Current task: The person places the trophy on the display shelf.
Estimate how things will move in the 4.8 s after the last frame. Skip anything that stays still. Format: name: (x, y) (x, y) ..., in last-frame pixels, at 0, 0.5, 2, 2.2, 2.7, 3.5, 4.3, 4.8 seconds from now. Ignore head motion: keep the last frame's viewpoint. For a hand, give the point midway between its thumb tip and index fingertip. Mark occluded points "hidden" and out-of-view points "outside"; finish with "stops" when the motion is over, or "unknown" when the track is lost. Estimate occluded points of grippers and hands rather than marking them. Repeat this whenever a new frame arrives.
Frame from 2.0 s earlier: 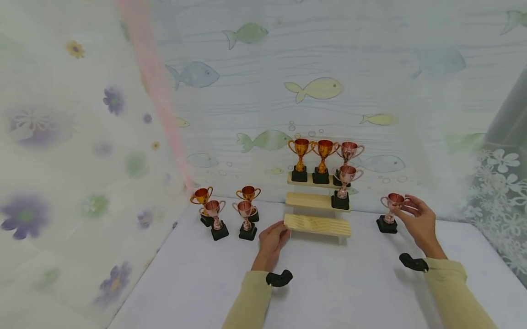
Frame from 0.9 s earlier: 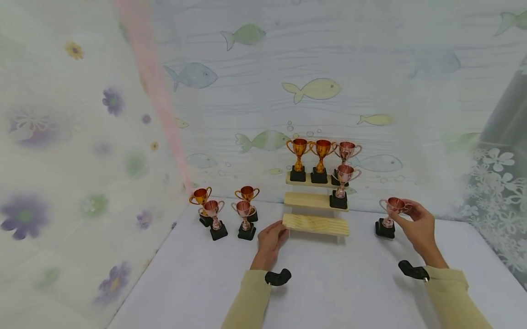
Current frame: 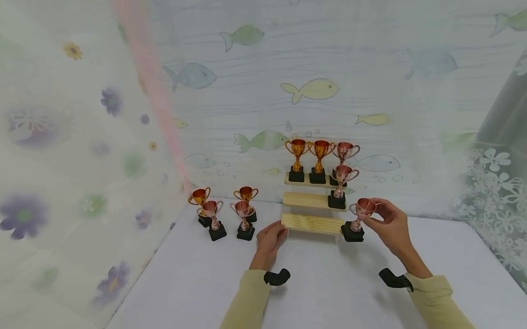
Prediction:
rose-gold trophy with black base: (358, 220) (346, 217) (340, 211) stops
left hand: (280, 222) (280, 223) (280, 223) (281, 223) (280, 223) (281, 226) (249, 243) (206, 237)
right hand: (361, 209) (347, 205) (341, 200) (340, 199) (339, 199) (342, 200) (372, 225) (346, 232)

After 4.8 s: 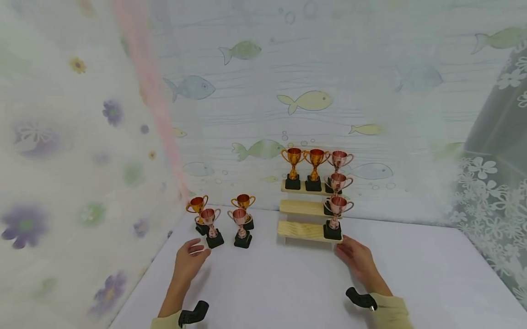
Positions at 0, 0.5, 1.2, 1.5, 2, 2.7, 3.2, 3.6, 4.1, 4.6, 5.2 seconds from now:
rose-gold trophy with black base: (211, 228) (211, 228) (212, 226) (213, 227) (212, 227) (192, 221) (206, 205) (235, 203) (272, 206) (296, 204) (309, 196)
left hand: (203, 244) (200, 226) (206, 215) (208, 214) (206, 216) (182, 208) (195, 193) (228, 190) (268, 193) (295, 192) (310, 181)

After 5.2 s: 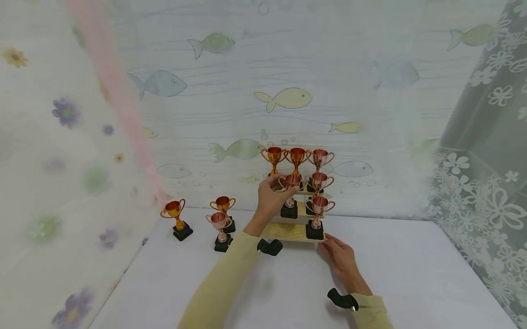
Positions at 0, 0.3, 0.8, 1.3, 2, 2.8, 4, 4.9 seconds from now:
left hand: (291, 182) (292, 180) (293, 179) (294, 177) (262, 184) (206, 212) (218, 222) (218, 218)

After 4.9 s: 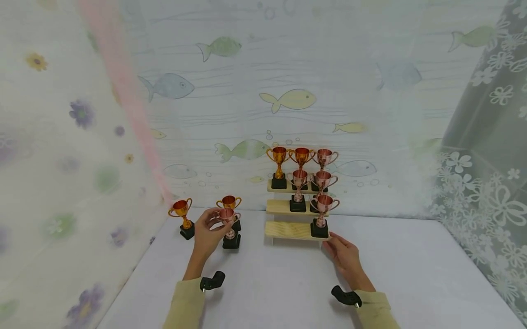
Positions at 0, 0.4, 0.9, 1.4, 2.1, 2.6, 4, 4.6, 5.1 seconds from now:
rose-gold trophy with black base: (230, 228) (237, 228) (256, 233) (282, 226) (292, 219) (295, 218) stops
left hand: (225, 217) (233, 217) (253, 221) (280, 213) (292, 208) (295, 205) (269, 201) (228, 204) (227, 202)

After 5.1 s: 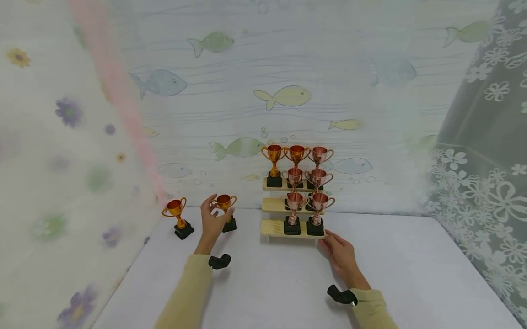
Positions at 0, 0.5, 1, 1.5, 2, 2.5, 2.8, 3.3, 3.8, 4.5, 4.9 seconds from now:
gold trophy with black base: (226, 213) (227, 213) (225, 211) (235, 204) (255, 193) (268, 192) (270, 192) stops
left hand: (222, 201) (223, 201) (222, 199) (232, 191) (253, 181) (268, 180) (269, 179) (270, 177) (270, 176) (270, 177) (255, 183)

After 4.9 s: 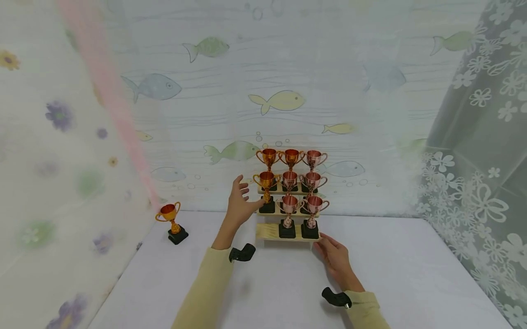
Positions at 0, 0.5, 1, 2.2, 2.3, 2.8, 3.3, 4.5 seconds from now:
gold trophy with black base: (173, 224) (173, 224) (173, 224) (177, 225) (181, 223) (220, 217) (254, 216) (263, 215)
left hand: (250, 186) (194, 179) (162, 197) (172, 210) (176, 209) (216, 205) (253, 203) (262, 203)

